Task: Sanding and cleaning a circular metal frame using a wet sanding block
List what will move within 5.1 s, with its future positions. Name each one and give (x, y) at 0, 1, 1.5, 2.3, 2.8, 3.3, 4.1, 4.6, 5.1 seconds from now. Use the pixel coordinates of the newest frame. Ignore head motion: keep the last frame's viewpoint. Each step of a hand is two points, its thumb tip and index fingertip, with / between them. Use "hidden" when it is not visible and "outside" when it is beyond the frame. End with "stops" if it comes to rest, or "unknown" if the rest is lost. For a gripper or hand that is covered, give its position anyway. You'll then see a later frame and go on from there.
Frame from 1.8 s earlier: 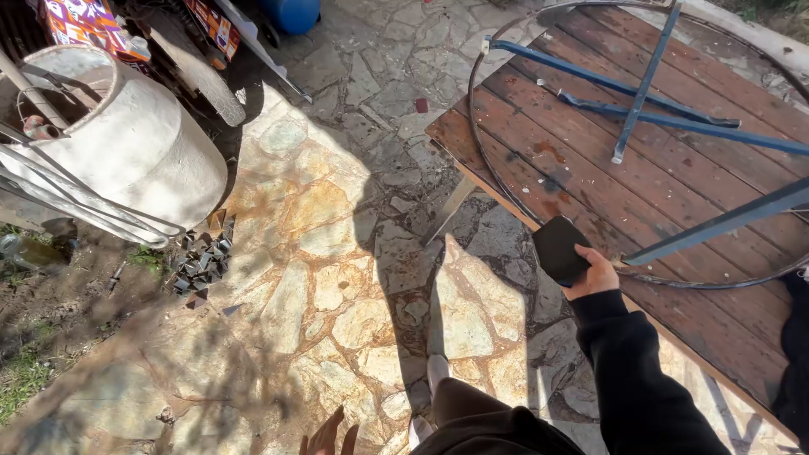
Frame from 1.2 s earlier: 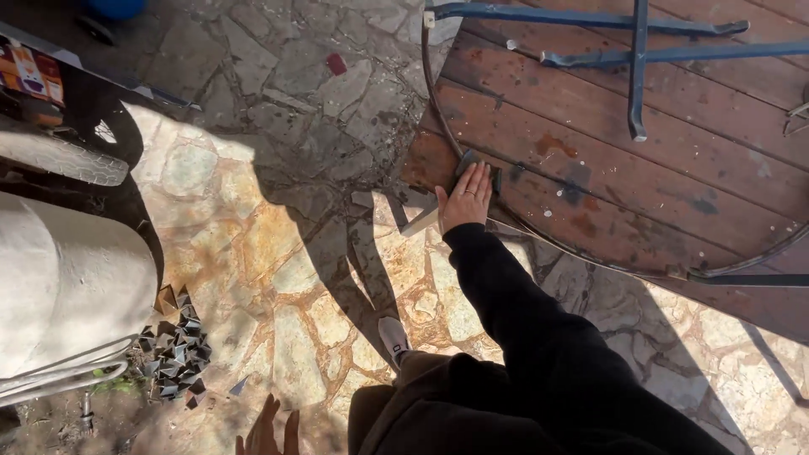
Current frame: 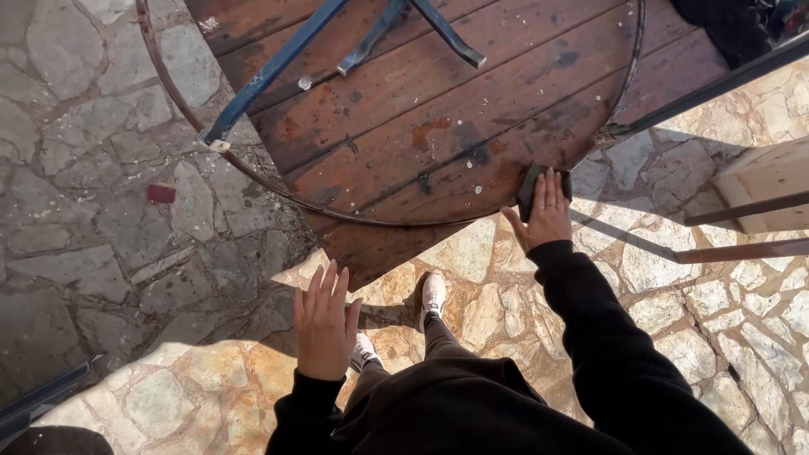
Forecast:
black sanding pad: (544, 190) (571, 163) (526, 202) (564, 168) (505, 210) (542, 181) (409, 219) (342, 219) (345, 226)
left hand: (358, 302)/(347, 271) (405, 245)/(388, 221) (405, 244)/(388, 222) (406, 246)/(386, 223) (410, 240)/(388, 215) (302, 326)/(284, 319) (255, 338)/(245, 342) (241, 336)/(234, 342) (241, 353)/(239, 364)
right hand: (503, 209)/(543, 173) (534, 202)/(565, 150) (495, 255)/(520, 190) (519, 198)/(562, 156) (475, 259)/(500, 197) (502, 223)/(537, 169) (370, 272)/(401, 208) (345, 293)/(330, 218) (364, 291)/(334, 227)

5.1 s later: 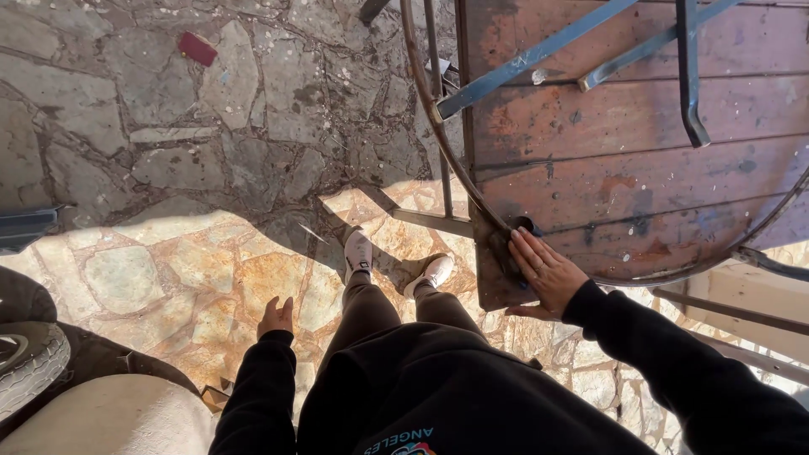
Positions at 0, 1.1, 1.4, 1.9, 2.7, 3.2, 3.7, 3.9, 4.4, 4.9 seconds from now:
black sanding pad: (516, 246) (470, 195) (454, 167) (466, 206) (460, 189) (440, 169) (479, 211) (451, 177) (456, 182) (462, 189)
left hand: (295, 292)/(279, 296) (293, 298)/(277, 301) (297, 308)/(281, 311) (306, 355)/(291, 359) (341, 384)/(331, 385) (347, 386)/(338, 388) (343, 391)/(335, 391) (348, 394)/(340, 397) (291, 368)/(287, 370) (270, 313)/(262, 316)
right hand: (507, 315)/(507, 245) (440, 258)/(457, 182) (427, 230)/(438, 157) (448, 264)/(454, 196) (440, 243)/(451, 173) (423, 212)/(429, 150) (465, 267)/(464, 201) (433, 234)/(438, 160) (438, 228)/(443, 171) (440, 257)/(466, 183)

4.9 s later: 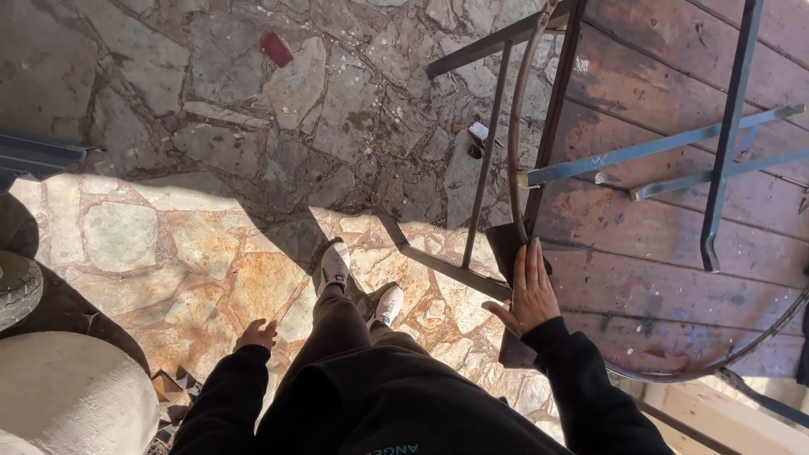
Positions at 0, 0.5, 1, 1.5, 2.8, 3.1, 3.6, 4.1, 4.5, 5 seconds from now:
black sanding pad: (516, 253) (519, 240) (542, 297) (522, 270) (510, 234) (510, 236) (503, 213) (534, 269) (592, 353) (614, 363)
left hand: (280, 315)/(268, 315) (281, 280)/(267, 280) (291, 275)/(280, 276) (291, 274)/(280, 266) (284, 283)/(273, 280) (282, 286)/(271, 283) (286, 280)/(273, 275) (293, 292)/(280, 288) (304, 301)/(289, 297) (356, 329)/(338, 326)
right hand: (478, 308)/(520, 248) (492, 252)/(528, 233) (542, 293)/(552, 286) (525, 263)/(531, 259) (516, 230)/(522, 223) (515, 233)/(520, 225) (514, 212)/(508, 205) (514, 266)/(530, 249) (578, 345)/(579, 335) (575, 357)/(599, 343)

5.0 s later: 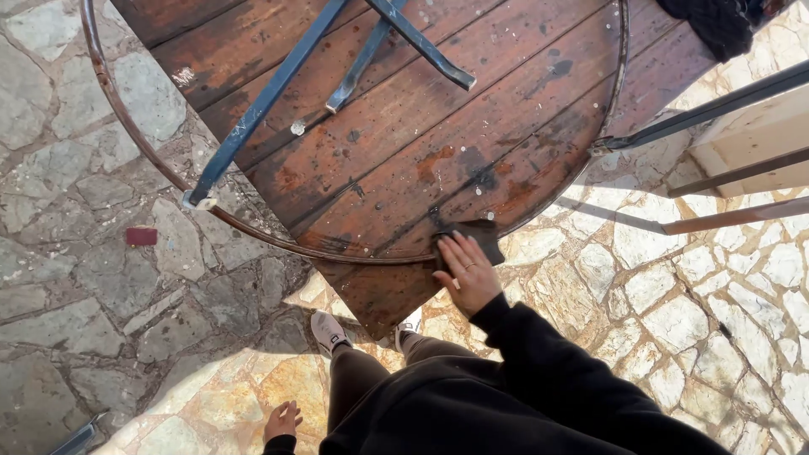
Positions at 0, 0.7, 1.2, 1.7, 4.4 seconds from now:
black sanding pad: (469, 245) (482, 249) (493, 247) (488, 246) (539, 209)
left hand: (295, 398)/(289, 404) (329, 394)/(322, 401) (333, 387)/(324, 390) (327, 392)/(316, 397) unknown
right hand: (433, 273)/(439, 243) (445, 296)/(468, 239) (453, 280)/(480, 234) (450, 281)/(476, 236) (492, 208)/(542, 199)

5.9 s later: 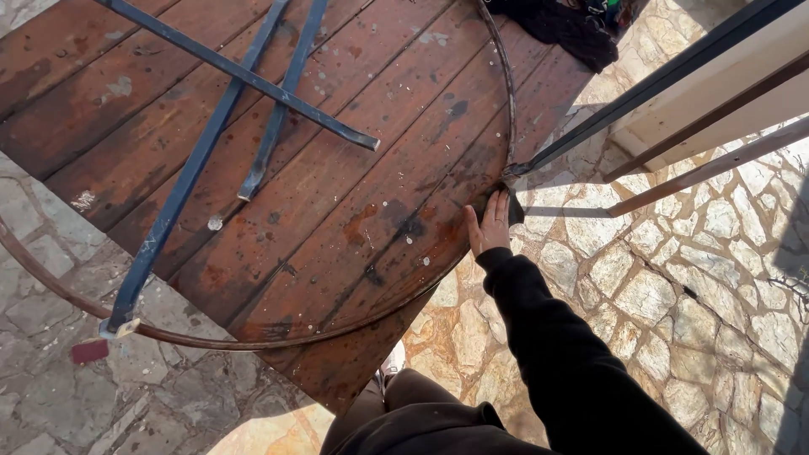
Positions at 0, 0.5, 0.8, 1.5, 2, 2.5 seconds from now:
black sanding pad: (506, 206) (428, 287) (502, 202) (374, 322) (224, 343) (206, 312)
right hand: (460, 217)/(490, 198) (393, 328)/(420, 272) (453, 234)/(479, 195) (370, 388)/(353, 325) (247, 413)/(202, 359) (229, 384)/(188, 325)

